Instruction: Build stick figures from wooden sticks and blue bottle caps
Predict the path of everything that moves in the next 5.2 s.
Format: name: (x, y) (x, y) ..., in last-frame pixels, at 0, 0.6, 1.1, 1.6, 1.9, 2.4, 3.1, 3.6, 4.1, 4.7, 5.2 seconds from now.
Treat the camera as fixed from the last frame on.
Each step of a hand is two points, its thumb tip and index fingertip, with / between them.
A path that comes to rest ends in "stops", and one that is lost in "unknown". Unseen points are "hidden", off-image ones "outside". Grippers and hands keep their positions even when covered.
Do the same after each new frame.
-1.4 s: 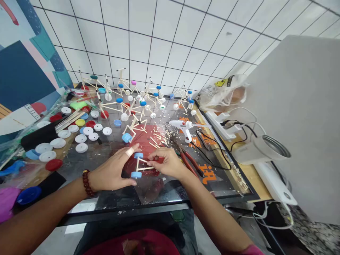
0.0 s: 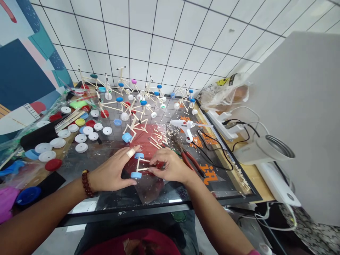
left hand: (134, 180)/(141, 147) (134, 177)/(141, 147) (134, 175)/(140, 146) (133, 177)/(140, 145) (133, 176)/(140, 145) (128, 158)/(130, 138) (135, 141)/(128, 123) (128, 136)/(129, 131) (131, 138)/(130, 134) (135, 142)/(133, 138) (132, 138)/(130, 135)
right hand: (150, 169)/(151, 167) (150, 168)/(152, 168) (154, 167)/(154, 166) (165, 163)/(160, 164) (163, 165)/(158, 167) (163, 153)/(160, 154) (163, 146)/(159, 146) (147, 140)/(144, 142) (140, 142)/(142, 142) (138, 140)/(138, 141) (165, 127)/(162, 131)

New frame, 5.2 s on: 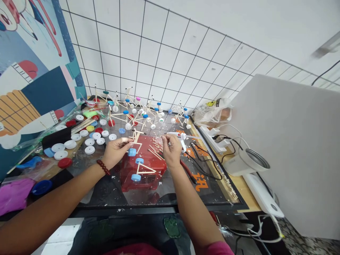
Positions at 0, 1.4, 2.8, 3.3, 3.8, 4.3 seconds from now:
stick bike frame with one blue cap wheel: (135, 140) (135, 139) (135, 140) (143, 136) (141, 137) (145, 135)
left hand: (135, 143)/(133, 141) (126, 136)/(127, 138) (129, 142)/(130, 140) (127, 142)/(130, 142) (131, 149)/(133, 151) (118, 134)/(119, 134)
right hand: (163, 136)/(160, 139) (142, 150)/(139, 150) (138, 151)/(138, 149) (143, 146)/(144, 151) (143, 145)/(145, 151) (146, 144)/(148, 150)

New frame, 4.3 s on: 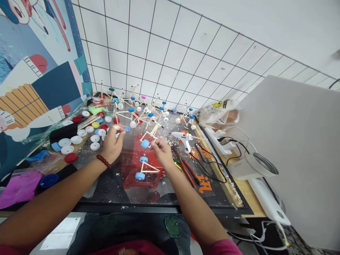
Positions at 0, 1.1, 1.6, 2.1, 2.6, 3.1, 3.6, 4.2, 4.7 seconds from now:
stick bike frame with one blue cap wheel: (151, 133) (138, 136) (137, 134) (136, 133) (139, 140) (138, 138) (137, 138) (136, 137) (134, 135)
left hand: (124, 131)/(125, 132) (137, 145)/(137, 132) (142, 148)/(134, 130) (134, 145)/(134, 131) (138, 150)/(140, 136) (137, 148)/(137, 133) (137, 147)/(137, 133) (136, 145)/(135, 130) (133, 144)/(132, 128)
right hand: (152, 142)/(153, 149) (145, 145)/(142, 146) (149, 142)/(146, 144) (154, 142)/(150, 140) (154, 142)/(150, 142) (154, 140)/(153, 144) (154, 141)/(154, 145) (156, 143)/(156, 147) (160, 168)/(159, 168)

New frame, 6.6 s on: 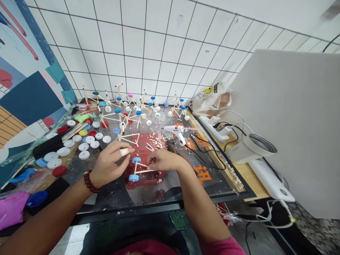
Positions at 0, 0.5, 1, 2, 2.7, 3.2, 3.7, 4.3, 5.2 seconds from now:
stick bike frame with one blue cap wheel: (126, 137) (126, 137) (126, 137) (126, 137) (126, 137) (126, 137) (126, 137) (126, 138) (134, 144)
left hand: (128, 155)/(136, 151) (134, 186)/(142, 147) (136, 174)/(139, 141) (135, 177)/(141, 147) (135, 177)/(141, 144) (136, 179)/(142, 144) (121, 143)/(109, 123) (126, 146)/(119, 130) (125, 149)/(129, 137)
right hand: (150, 169)/(148, 169) (151, 171)/(149, 166) (151, 171)/(147, 160) (160, 163)/(157, 167) (160, 164)/(156, 168) (160, 162)/(153, 165) (152, 146)/(148, 148) (148, 143)/(145, 142) (148, 140)/(144, 139)

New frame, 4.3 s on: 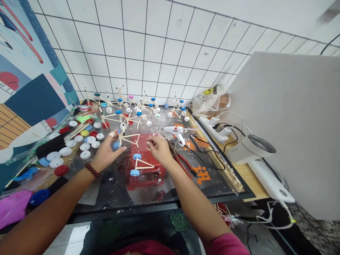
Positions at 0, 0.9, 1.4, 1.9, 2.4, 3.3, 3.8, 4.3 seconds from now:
stick bike frame with one blue cap wheel: (126, 138) (134, 144) (135, 145) (134, 142) (135, 143) (134, 143) (134, 142) (121, 132)
left hand: (126, 146)/(120, 130) (125, 149)/(129, 137) (124, 150)/(130, 141) (130, 152)/(128, 137) (130, 154)/(130, 139) (129, 149)/(128, 137) (129, 149)/(128, 137) (125, 143)/(116, 130)
right hand: (148, 143)/(145, 142) (147, 140)/(144, 139) (147, 141)/(144, 139) (148, 139)/(145, 138) (148, 140)/(147, 142) (149, 137)/(146, 137) (149, 138)/(146, 137) (150, 137)/(149, 133)

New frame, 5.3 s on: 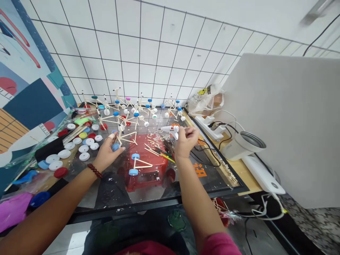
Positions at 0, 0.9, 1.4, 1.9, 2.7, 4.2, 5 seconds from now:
white hot glue gun: (173, 130) (179, 123) (164, 153) (157, 154) (157, 156) (159, 160) (165, 157)
right hand: (182, 128)/(186, 130) (174, 129)/(176, 125) (165, 158)/(162, 155) (158, 159)/(156, 156) (158, 161)/(156, 158) (160, 163)/(158, 161) (166, 162)/(164, 157)

